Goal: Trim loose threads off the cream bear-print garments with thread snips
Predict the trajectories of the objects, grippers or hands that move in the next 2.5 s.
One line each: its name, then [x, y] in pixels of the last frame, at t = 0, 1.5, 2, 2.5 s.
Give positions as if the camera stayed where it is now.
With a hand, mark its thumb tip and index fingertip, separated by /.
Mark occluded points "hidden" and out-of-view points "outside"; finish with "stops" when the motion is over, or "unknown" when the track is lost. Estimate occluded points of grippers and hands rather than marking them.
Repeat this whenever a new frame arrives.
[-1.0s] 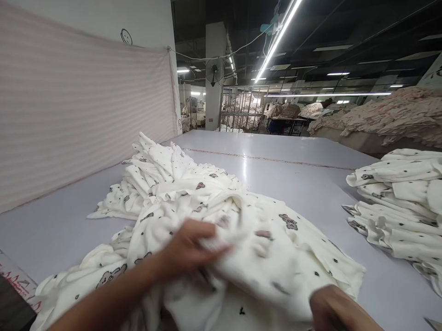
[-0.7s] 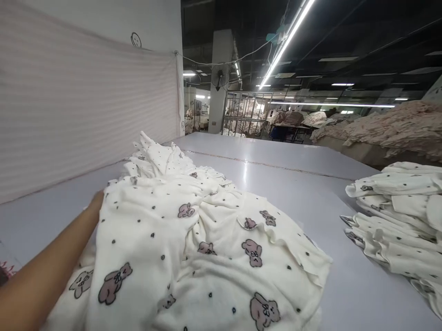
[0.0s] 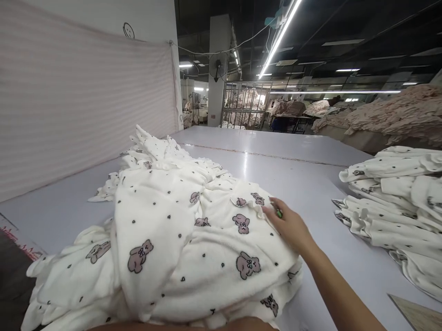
cream bear-print garment: [204, 248] [184, 248] stops
green-handled thread snips: [278, 211] hidden hidden outside
left hand: [249, 327]/[254, 308] [266, 312]/[264, 306] [271, 313]/[269, 311] outside/[281, 307]

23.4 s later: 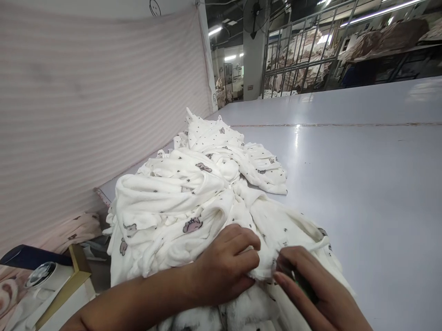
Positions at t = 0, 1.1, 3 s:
green-handled thread snips: hidden [297, 288] [315, 286]
left hand: [254, 268]/[253, 275] [256, 253]/[257, 260] [248, 252]/[262, 248]

